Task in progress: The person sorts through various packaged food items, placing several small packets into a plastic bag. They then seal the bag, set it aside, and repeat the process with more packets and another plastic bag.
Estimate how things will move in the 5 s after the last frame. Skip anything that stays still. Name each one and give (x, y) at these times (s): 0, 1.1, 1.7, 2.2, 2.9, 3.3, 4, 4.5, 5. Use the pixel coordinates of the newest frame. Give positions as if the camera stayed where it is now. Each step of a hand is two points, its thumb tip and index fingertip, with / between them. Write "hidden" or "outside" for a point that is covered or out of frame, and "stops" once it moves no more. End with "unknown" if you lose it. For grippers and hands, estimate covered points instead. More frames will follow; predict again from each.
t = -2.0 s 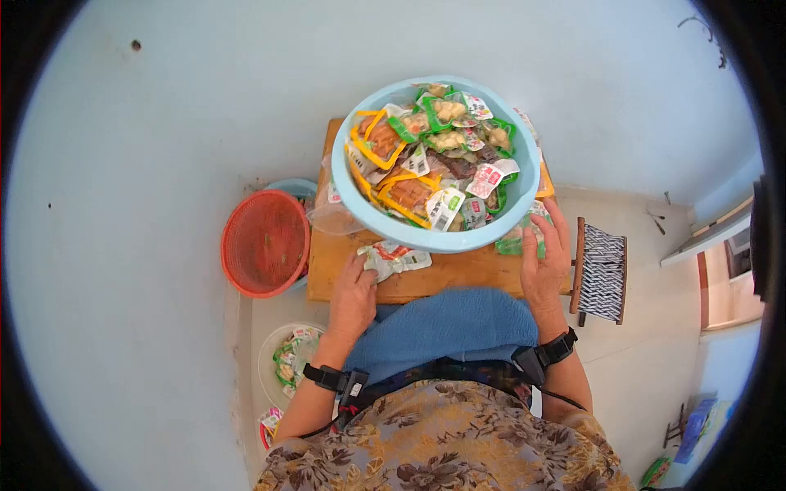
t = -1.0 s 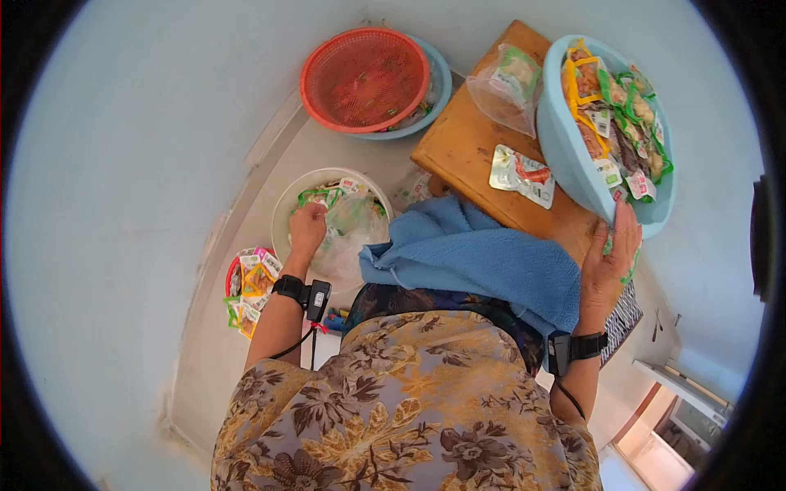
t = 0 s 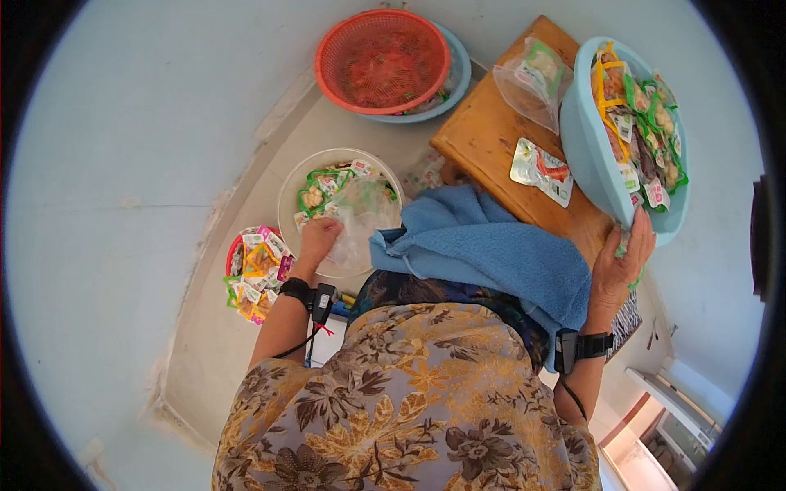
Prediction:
clear zip bag: (356, 230) (545, 279) (546, 260) (553, 256) (553, 269) (546, 247) (529, 247) (561, 255) (547, 154)
left hand: (338, 230)/(336, 222) (527, 231)/(517, 232) (494, 212)/(495, 216) (480, 186)/(483, 185) (497, 214)/(497, 218) (483, 193)/(487, 200) (474, 222)/(472, 217) (511, 216)/(510, 217) (420, 110)/(428, 108)
right hand: (621, 228)/(640, 206) (585, 257)/(578, 260) (582, 260)/(592, 254) (606, 274)/(608, 261) (607, 268)/(601, 261) (567, 282)/(563, 261) (566, 279)/(572, 264) (601, 251)/(586, 251) (620, 224)/(620, 217)

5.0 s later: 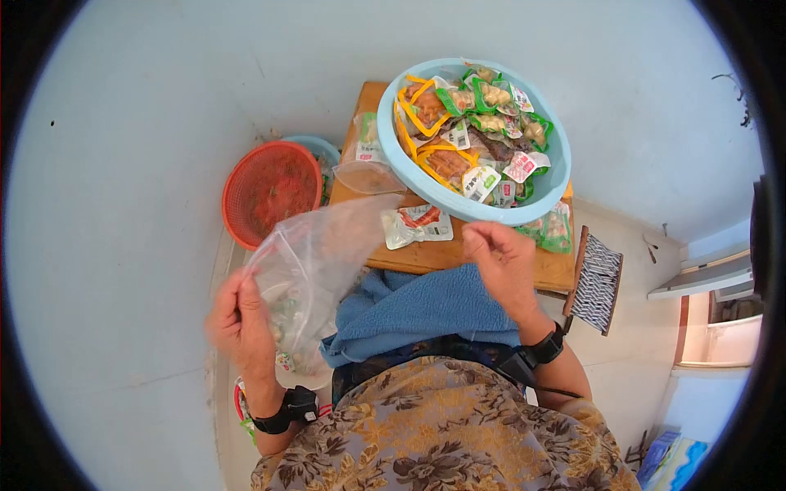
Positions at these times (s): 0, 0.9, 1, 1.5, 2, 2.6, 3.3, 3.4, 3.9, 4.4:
clear zip bag: (322, 258) (368, 247) (375, 251) (396, 262) (402, 266) (397, 263) (407, 261) (408, 261) (415, 262) (425, 267)
yellow-edged snack packet: (404, 133) (454, 149) (494, 162) (547, 288) (495, 310) (488, 297) (517, 292) (518, 291) (511, 296) (465, 287)
left hand: (243, 279)/(251, 271) (408, 275)/(406, 259) (414, 274)/(412, 259) (428, 272)/(426, 262) (433, 276)/(432, 266) (434, 276)/(433, 265) (451, 275)/(449, 261) (452, 280)/(451, 265) (460, 279)/(459, 264) (475, 291)/(479, 279)
right hand: (466, 236)/(466, 229) (483, 140)/(479, 145) (531, 156)/(521, 160) (580, 279)/(574, 288) (476, 292)/(481, 282) (489, 314)/(490, 296) (528, 300)/(527, 288) (529, 298)/(528, 287) (536, 301)/(535, 291) (492, 295)/(489, 284)

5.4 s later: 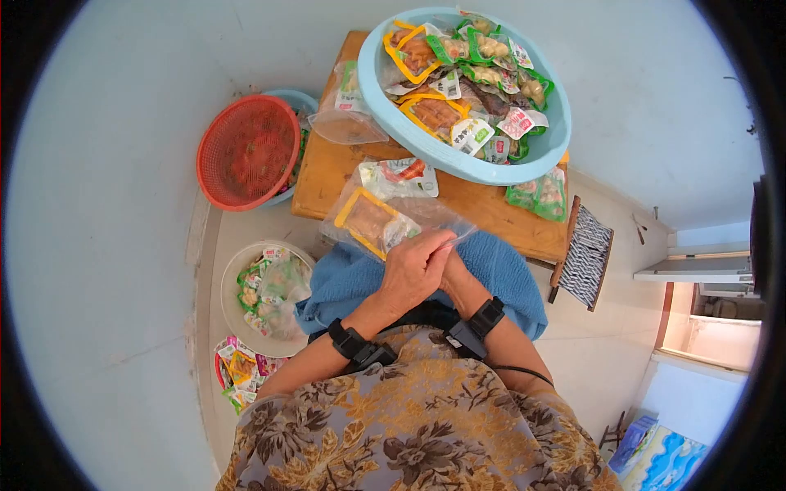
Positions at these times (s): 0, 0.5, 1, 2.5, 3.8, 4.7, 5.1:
yellow-edged snack packet: (442, 120) (442, 120) (442, 120) (534, 241) (404, 220) (388, 202) (389, 201)
right hand: (414, 240)/(404, 237) (418, 238)/(415, 239) (508, 150)/(504, 151) (583, 235)/(577, 222) (442, 232)/(435, 214) (432, 220)/(430, 209) (426, 231)/(424, 217)

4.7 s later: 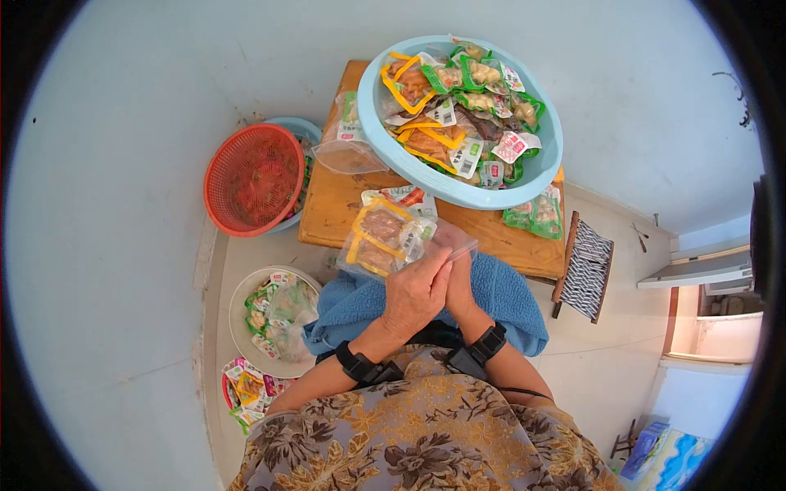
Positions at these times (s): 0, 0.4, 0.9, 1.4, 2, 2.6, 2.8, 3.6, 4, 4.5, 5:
yellow-edged snack packet: (438, 147) (438, 147) (438, 147) (438, 147) (434, 145) (450, 148) (502, 165) (524, 211) (504, 290) (440, 265) (382, 256)
left hand: (448, 264)/(446, 249) (446, 267)/(445, 254) (443, 265)/(441, 247) (445, 285)/(430, 264) (437, 287)/(422, 280) (438, 286)/(425, 287) (439, 281)/(426, 284) (451, 281)/(437, 285) (454, 278)/(439, 285) (456, 279)/(445, 282) (460, 277)/(450, 278)
right hand: (431, 245)/(429, 234) (426, 255)/(424, 242) (459, 257)/(457, 257) (473, 153)/(486, 156) (459, 134)/(467, 148) (481, 147)/(495, 126) (533, 171)/(553, 137) (548, 228)/(544, 213) (532, 292)/(528, 283) (471, 277)/(462, 267) (423, 257)/(411, 254)

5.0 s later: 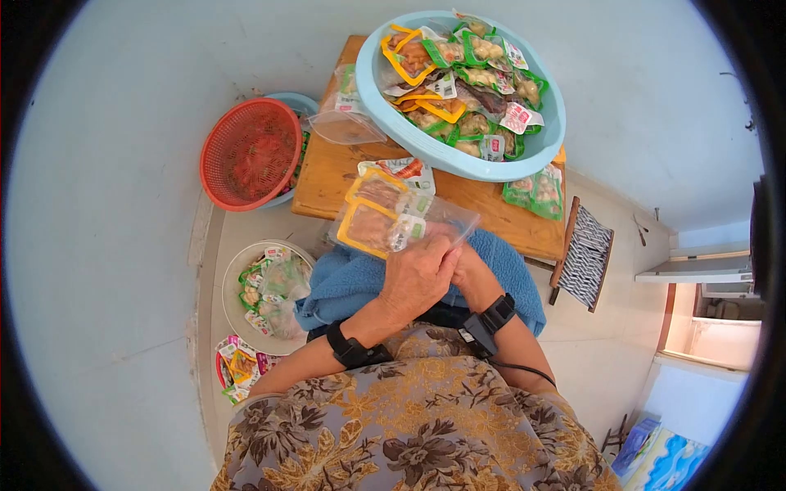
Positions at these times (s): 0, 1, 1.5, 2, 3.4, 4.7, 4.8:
yellow-edged snack packet: (441, 108) (441, 108) (441, 108) (445, 107) (476, 268) (467, 242) (458, 233)
right hand: (419, 230)/(407, 226) (500, 204)/(493, 216) (467, 108)/(457, 114) (460, 107)/(458, 112) (483, 259)/(483, 252) (492, 249)/(482, 240) (484, 242)/(474, 231)

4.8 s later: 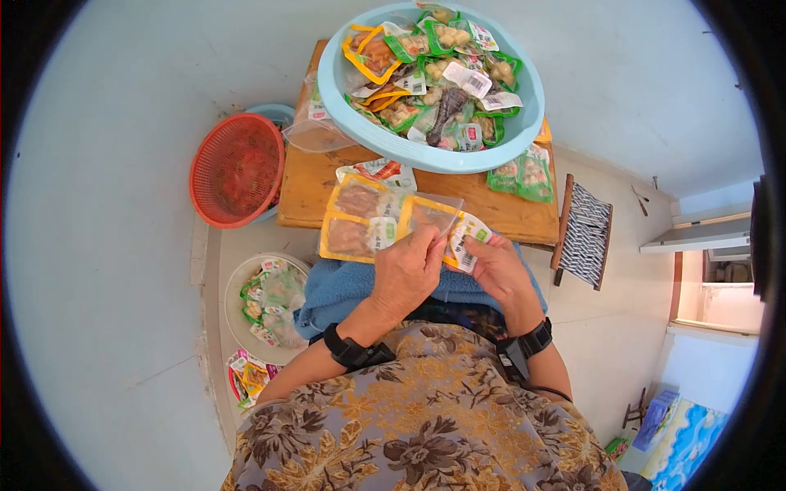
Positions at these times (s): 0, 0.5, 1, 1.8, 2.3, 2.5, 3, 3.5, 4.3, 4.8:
clear zip bag: (387, 222) (386, 219) (388, 219) (404, 225) (405, 226) (401, 226) (450, 235) (490, 262) (488, 259) (500, 261)
yellow-edged snack packet: (355, 237) (351, 236) (352, 237) (366, 239) (371, 242) (368, 242) hidden hidden hidden hidden
yellow-edged snack packet: (440, 230) (376, 200) (366, 202) (380, 199) (384, 202) (381, 203) hidden hidden hidden hidden
silver packet with red picture: (378, 173) (378, 173) (378, 173) (378, 173) (378, 173) (378, 173) (430, 192) (472, 202) stops
left hand: (442, 240)/(435, 237) (444, 242)/(436, 239) (443, 241)/(438, 238) (447, 277)/(449, 257) (451, 298)/(456, 280) (439, 297)/(428, 290) (411, 296)/(415, 288) (395, 279)/(402, 269) (464, 285)/(474, 246) (472, 268)/(474, 263)
right hand: (468, 235)/(456, 225) (407, 209)/(391, 202) (395, 194)/(386, 198) (419, 210)/(409, 196) (468, 204)/(478, 192) (468, 201)/(466, 190) (498, 207)/(484, 201) (555, 255)/(558, 237) (531, 252)/(540, 252) (535, 256)/(545, 258)

